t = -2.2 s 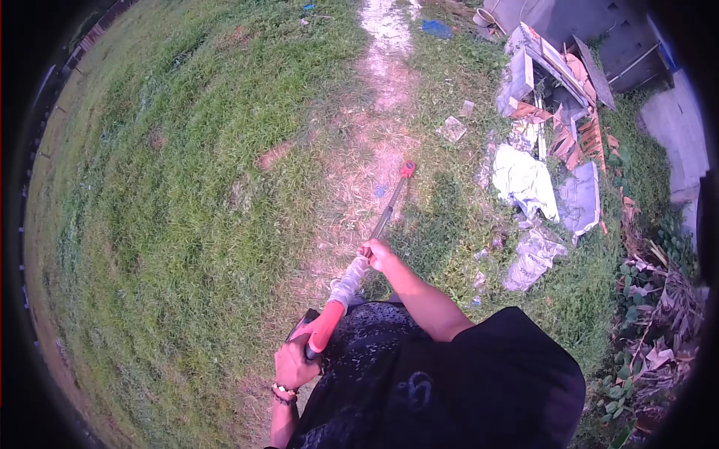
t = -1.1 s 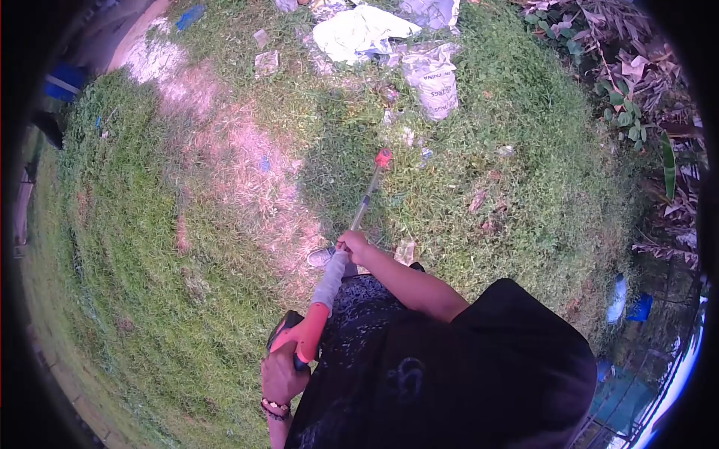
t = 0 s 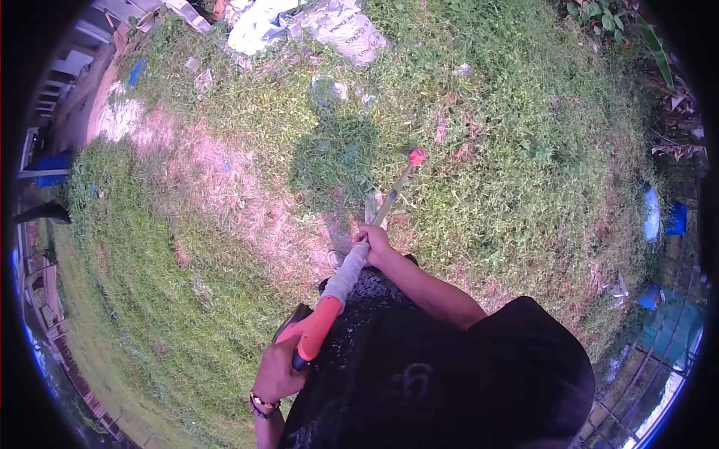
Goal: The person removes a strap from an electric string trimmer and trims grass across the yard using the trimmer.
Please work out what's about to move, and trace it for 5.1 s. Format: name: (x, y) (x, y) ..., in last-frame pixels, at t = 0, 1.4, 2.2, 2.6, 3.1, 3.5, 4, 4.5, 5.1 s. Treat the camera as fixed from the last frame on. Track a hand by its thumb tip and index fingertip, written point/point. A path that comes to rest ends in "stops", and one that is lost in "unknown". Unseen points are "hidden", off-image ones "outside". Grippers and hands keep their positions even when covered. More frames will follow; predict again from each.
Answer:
orange electric string trimmer: (353, 264) (368, 326) (391, 340) (424, 361) (407, 333) (424, 335) (440, 337) (402, 293) (428, 309)
left hand: (307, 362)/(305, 347) (301, 380)/(315, 366) (352, 419)/(355, 405) (382, 425)/(391, 411) (396, 415)/(393, 405) (394, 410)/(397, 395) (404, 385)/(416, 370) (385, 383)/(384, 366) (389, 373)/(402, 351)
right hand: (360, 228)/(361, 231) (390, 295)/(391, 296) (395, 297)/(395, 301) (431, 326)/(430, 326) (401, 282)/(400, 285) (427, 294)/(427, 295) (456, 312)/(451, 310) (398, 247)/(398, 253) (439, 277)/(436, 277)

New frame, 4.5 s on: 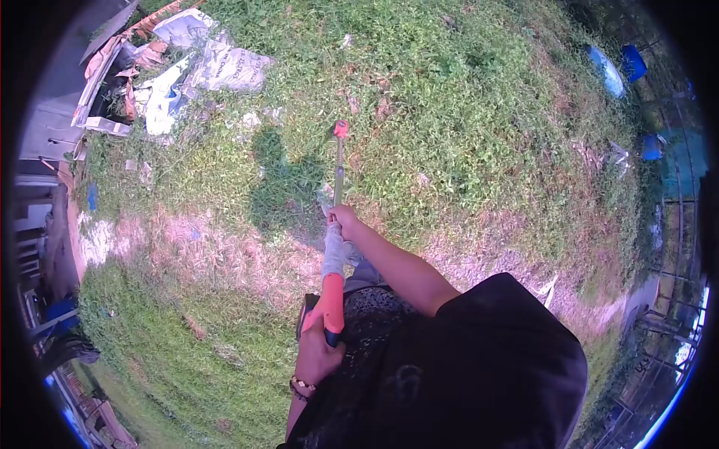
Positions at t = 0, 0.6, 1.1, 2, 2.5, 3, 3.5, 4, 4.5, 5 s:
orange electric string trimmer: (334, 245) (374, 250) (400, 236) (445, 214) (438, 187) (433, 166) (473, 201) (440, 161) (458, 160) (482, 190)
left hand: (341, 343)/(331, 323) (332, 327)/(339, 297) (362, 308)/(368, 284) (435, 256)/(437, 237) (447, 251)/(442, 227) (460, 229)/(446, 209) (462, 215)/(467, 200) (469, 219)/(457, 202) (477, 210)/(467, 190) (472, 192)/(479, 177)
right hand: (328, 211)/(330, 215) (390, 220)/(387, 222) (405, 212)/(403, 214) (443, 200)/(438, 205) (426, 171)/(425, 172) (415, 147)/(415, 149) (475, 191)/(471, 198) (420, 146)/(419, 148) (442, 147)/(441, 148) (483, 187)/(479, 189)

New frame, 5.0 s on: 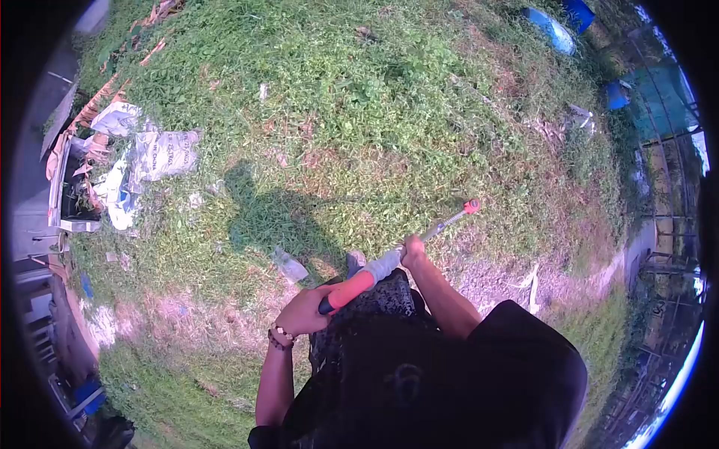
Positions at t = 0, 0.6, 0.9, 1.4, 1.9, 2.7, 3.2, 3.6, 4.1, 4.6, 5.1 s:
orange electric string trimmer: (385, 264) (311, 241) (308, 227) (347, 222) (279, 210) (339, 208) (303, 194) (264, 173) (305, 168) (301, 180) (311, 211)
left hand: (330, 317)/(343, 291) (323, 325)/(313, 311) (306, 309)/(296, 293) (296, 287)/(303, 256) (271, 291)/(264, 276) (268, 259)/(279, 237) (258, 257)/(256, 233) (272, 249)/(257, 232) (287, 250)/(275, 224) (279, 252)/(271, 233) (277, 281)/(270, 260)
right hand: (406, 237)/(403, 238) (305, 215)/(306, 216) (307, 200)/(308, 202) (364, 196)/(363, 198) (283, 186)/(283, 189) (366, 189)/(366, 190) (321, 178)/(321, 179) (261, 153)/(263, 155) (310, 149)/(312, 149) (308, 155)/(309, 159) (326, 186)/(327, 188)

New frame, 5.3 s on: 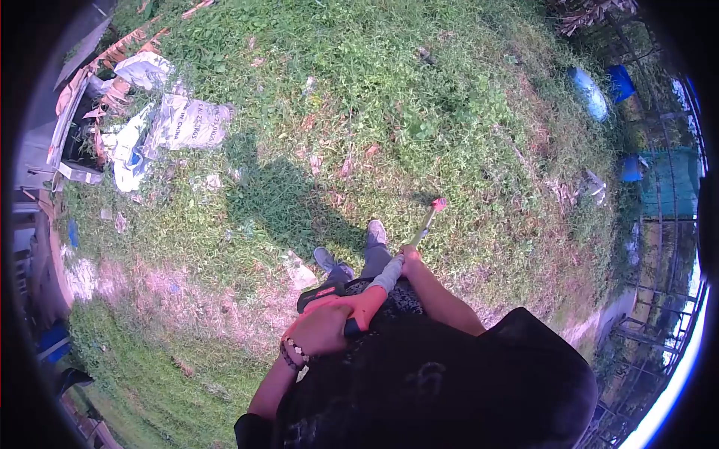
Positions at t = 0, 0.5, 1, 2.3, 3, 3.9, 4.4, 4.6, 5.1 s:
orange electric string trimmer: (390, 273) (385, 255) (349, 216) (357, 227) (397, 221) (411, 221) (393, 212) (373, 193) (378, 181)
left hand: (348, 332)/(353, 309) (344, 322)/(353, 292) (377, 311)/(362, 293) (377, 312)/(365, 293) (405, 302)/(394, 278) (410, 297)/(402, 267) (393, 290)/(392, 269) (400, 279)/(392, 263) (408, 259)/(399, 248)
right hand: (400, 246)/(400, 249) (394, 231)/(395, 231) (333, 184)/(333, 188) (345, 198)/(345, 200) (388, 197)/(388, 197) (407, 194)/(406, 197) (388, 190)/(388, 188) (361, 165)/(360, 168) (363, 155)/(363, 157)

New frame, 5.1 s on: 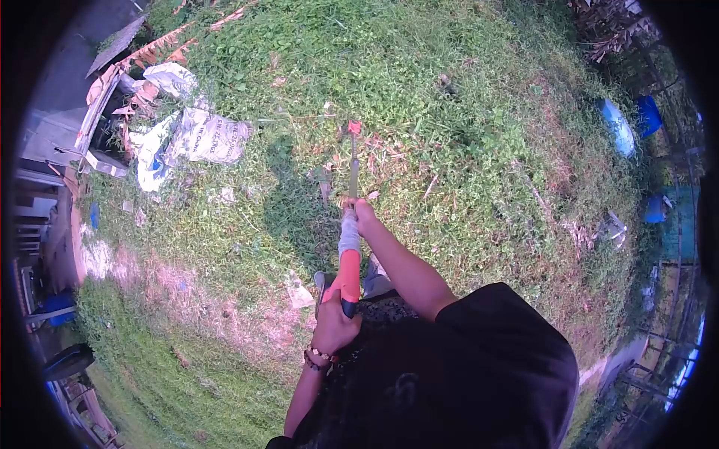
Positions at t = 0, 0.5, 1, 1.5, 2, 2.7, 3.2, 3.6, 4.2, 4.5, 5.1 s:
orange electric string trimmer: (349, 230) (412, 252) (363, 255) (320, 247) (343, 259) (273, 298) (236, 300) (262, 240) (273, 217) (276, 214) (333, 145)
left hand: (354, 315)/(348, 303) (375, 325)/(387, 293) (340, 328)/(337, 313) (342, 319)/(332, 314) (346, 328)/(338, 321) (291, 361)/(286, 356) (257, 355)/(251, 351) (259, 297)/(257, 290) (295, 249)/(289, 251) (301, 243)/(294, 246) (312, 181)/(310, 170)
right hand: (348, 197)/(348, 199) (426, 226)/(425, 229) (367, 220)/(369, 224) (313, 217)/(316, 219) (343, 229)/(346, 232) (267, 273)/(270, 273) (233, 281)/(235, 281) (268, 221)/(270, 219) (268, 213)/(271, 211) (272, 213)/(274, 212) (341, 139)/(344, 141)

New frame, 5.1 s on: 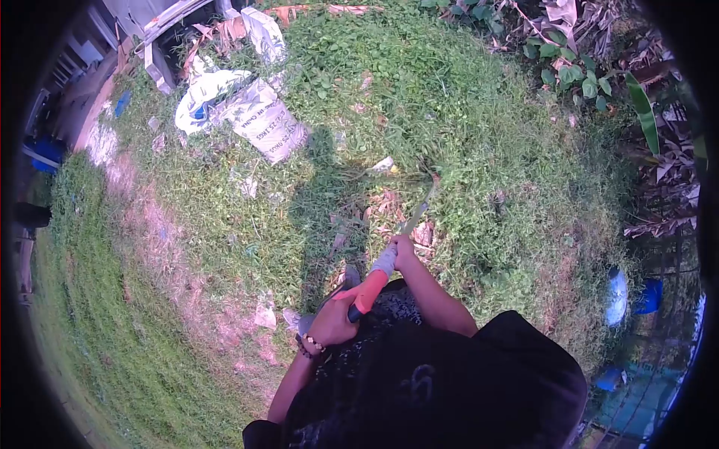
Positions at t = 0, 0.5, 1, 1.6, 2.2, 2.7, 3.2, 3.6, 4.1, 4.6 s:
orange electric string trimmer: (385, 259) (351, 290) (341, 300) (319, 355) (334, 340) (410, 318) (413, 383) (389, 371) (420, 328) (478, 376)
left hand: (358, 318)/(361, 303) (322, 361)/(324, 342) (310, 370)/(309, 351) (255, 393)/(276, 378) (291, 405)/(293, 385) (378, 382)/(379, 365) (373, 410)/(395, 396) (348, 411)/(364, 395) (392, 395)/(397, 377) (463, 401)/(478, 388)
right hand: (390, 238)/(391, 239) (361, 265)/(364, 267) (349, 266)/(350, 271) (346, 330)/(347, 332) (352, 303)/(350, 307) (414, 283)/(414, 283) (428, 368)/(427, 368) (397, 350)/(397, 350) (422, 294)/(419, 295) (477, 362)/(476, 364)

